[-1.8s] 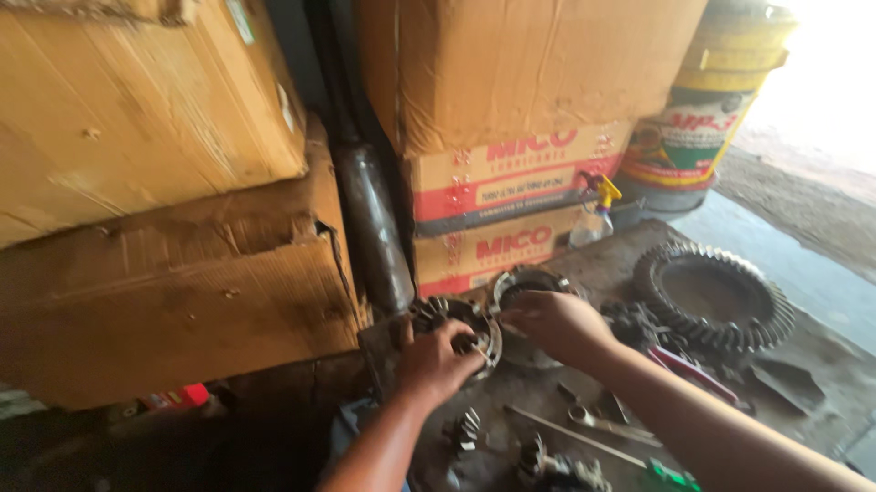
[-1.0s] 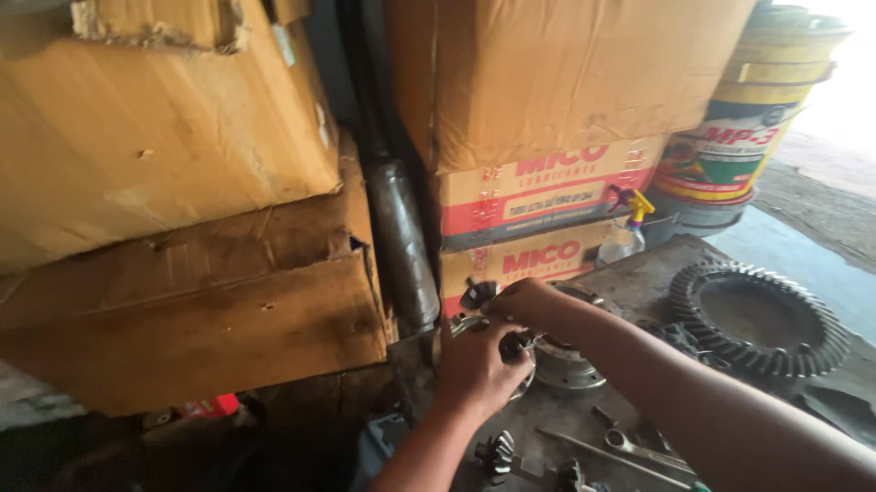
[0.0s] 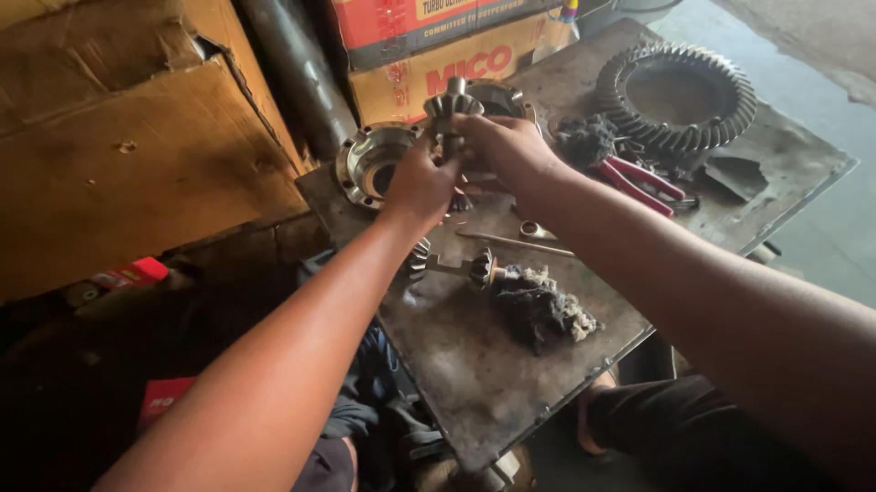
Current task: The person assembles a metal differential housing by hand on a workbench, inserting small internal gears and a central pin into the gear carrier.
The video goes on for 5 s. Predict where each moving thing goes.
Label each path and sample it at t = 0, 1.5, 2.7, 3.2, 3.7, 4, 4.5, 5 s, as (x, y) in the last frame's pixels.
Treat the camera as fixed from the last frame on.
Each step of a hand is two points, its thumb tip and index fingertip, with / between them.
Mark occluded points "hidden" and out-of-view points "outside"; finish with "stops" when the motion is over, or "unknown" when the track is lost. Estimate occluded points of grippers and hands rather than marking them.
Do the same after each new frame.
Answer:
steel cross pin with two small bevel gears: (450, 145) (428, 152) (525, 168) (513, 188) (504, 193) (500, 200) (501, 191) (498, 187)
flanged steel differential housing half: (493, 137) (513, 197) (516, 212) stops
left hand: (467, 150)/(458, 128) (441, 164)/(429, 163) (515, 176)/(504, 175) (476, 164)/(470, 168) (469, 211)/(454, 208) (465, 203)/(454, 208) (463, 180)/(451, 197) (477, 200)/(465, 207)
right hand: (460, 121)/(448, 129) (501, 231)/(521, 215) (544, 159)/(538, 147) (550, 157)/(550, 136) (522, 169)/(519, 134) (510, 217)/(479, 182) (512, 201)/(487, 172) (513, 190)/(486, 160)

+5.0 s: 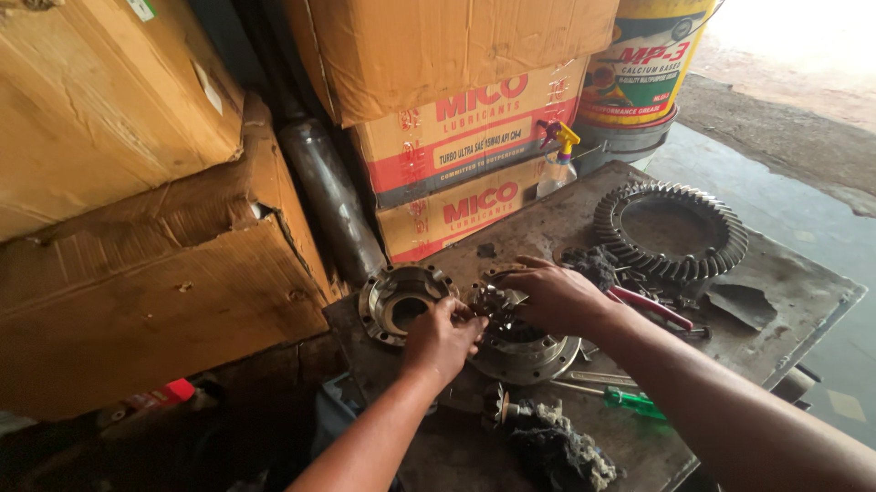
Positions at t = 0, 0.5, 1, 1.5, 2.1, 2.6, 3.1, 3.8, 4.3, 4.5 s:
steel cross pin with two small bevel gears: (504, 306) (504, 303) (502, 295) (501, 280) (498, 286) (500, 294) (506, 295) (503, 297) (505, 308) (508, 310)
left hand: (484, 319)/(473, 324) (493, 329)/(474, 325) (490, 333)/(480, 335) (499, 335)/(499, 330) (460, 294)/(458, 292) (471, 293)/(467, 290) (480, 291)/(469, 307) (492, 312)/(466, 308) (497, 324)/(468, 304) (481, 310)/(461, 306)
right hand: (517, 308)/(491, 281) (511, 309)/(488, 277) (512, 305)/(489, 277) (505, 295)/(496, 264) (507, 303)/(493, 275) (507, 306)/(490, 274) (510, 304)/(492, 276) (508, 307)/(490, 277) (512, 318)/(496, 292) (515, 319)/(495, 293)

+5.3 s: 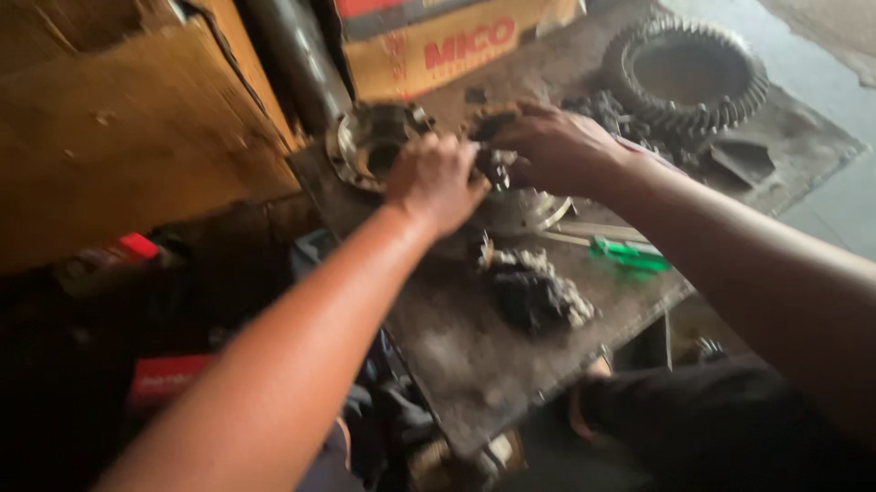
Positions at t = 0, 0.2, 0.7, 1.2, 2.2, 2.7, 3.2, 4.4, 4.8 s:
steel cross pin with two small bevel gears: (504, 161) (511, 149) (502, 156) (501, 168) (508, 166) (503, 170) (490, 175) (511, 173) (502, 170)
flanged steel differential housing half: (513, 178) (513, 178) (507, 176) (506, 188) (510, 195) stops
left hand: (489, 188)/(466, 161) (494, 190)/(467, 162) (510, 209)/(465, 123) (494, 192)/(458, 143) (486, 160)/(463, 157) (457, 179)/(451, 167) (462, 200)/(449, 149) (477, 173)/(454, 147) (479, 182)/(458, 143)
right hand: (514, 178)/(490, 151) (544, 111)/(535, 85) (535, 116)/(536, 124) (540, 159)/(566, 156) (538, 178)/(553, 146) (534, 183)/(529, 136) (500, 172)/(502, 169) (543, 165)/(548, 163) (544, 142)/(548, 139)

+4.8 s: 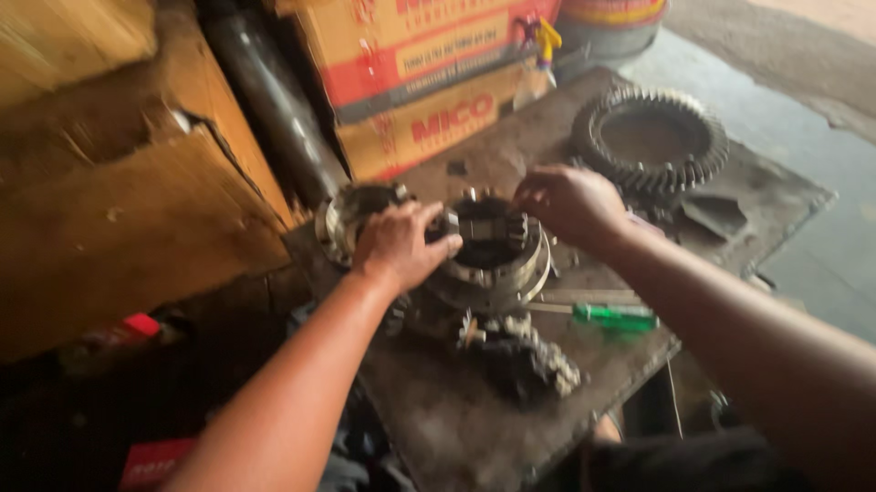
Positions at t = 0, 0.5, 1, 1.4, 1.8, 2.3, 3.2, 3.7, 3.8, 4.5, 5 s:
steel cross pin with two small bevel gears: (480, 230) (478, 238) (474, 238) (474, 239) (474, 239) (474, 232) (498, 228) (488, 227) (491, 228) (488, 231) (479, 236)
left hand: (459, 242)/(437, 205) (444, 216)/(434, 212) (433, 227)/(423, 218) (440, 233)/(430, 220) (446, 238)/(433, 222) (445, 236)/(432, 221) (471, 254)/(476, 249) (464, 248)/(466, 239) (475, 246)/(480, 236) (362, 175)/(345, 173) (457, 263)/(434, 221)
right hand: (517, 202)/(521, 199) (479, 239)/(474, 218) (479, 249)/(478, 243) (474, 268)/(469, 259) (479, 266)/(463, 244) (485, 236)/(480, 220) (558, 196)/(561, 178) (562, 208)/(569, 189) (559, 208)/(566, 189) (527, 200)/(528, 179) (485, 240)/(486, 214)

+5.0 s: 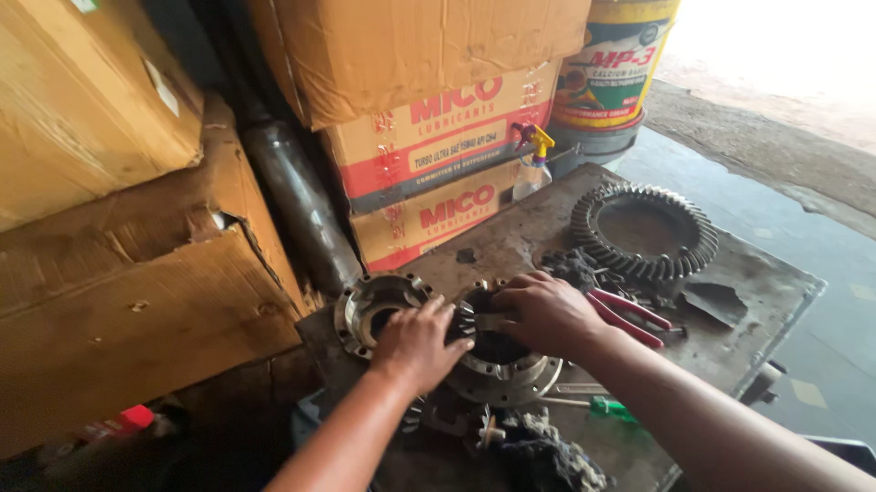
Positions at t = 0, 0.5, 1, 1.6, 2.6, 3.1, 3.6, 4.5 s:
left hand: (470, 348)/(446, 306) (465, 318)/(448, 285) (472, 342)/(450, 292) (472, 342)/(451, 292) (474, 332)/(460, 297) (474, 319)/(461, 308) (467, 313)/(457, 299) (470, 316)/(449, 289)
right hand: (496, 325)/(496, 300) (522, 327)/(524, 312) (507, 331)/(501, 289) (490, 335)/(485, 321) (526, 307)/(525, 296) (527, 303)/(526, 296) (528, 299)/(528, 293) (518, 289)/(523, 273)

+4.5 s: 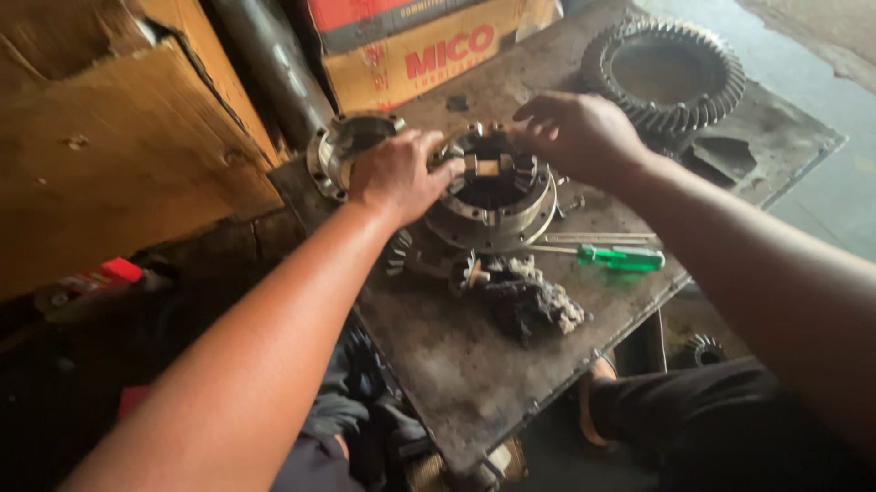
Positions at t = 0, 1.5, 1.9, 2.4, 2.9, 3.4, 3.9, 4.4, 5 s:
left hand: (457, 173)/(435, 145) (455, 185)/(428, 145) (461, 180)/(434, 144) (460, 172)/(434, 142) (463, 176)/(438, 144) (457, 178)/(433, 149) (457, 179)/(435, 150) (454, 173)/(428, 142) (454, 157)/(421, 128)
right hand: (512, 135)/(519, 120) (504, 148)/(523, 141) (506, 147)/(522, 138) (497, 145)/(518, 140) (497, 142)/(521, 139) (496, 141)/(518, 140) (497, 139)/(518, 141) (491, 144)/(509, 134) (486, 131)/(494, 132)

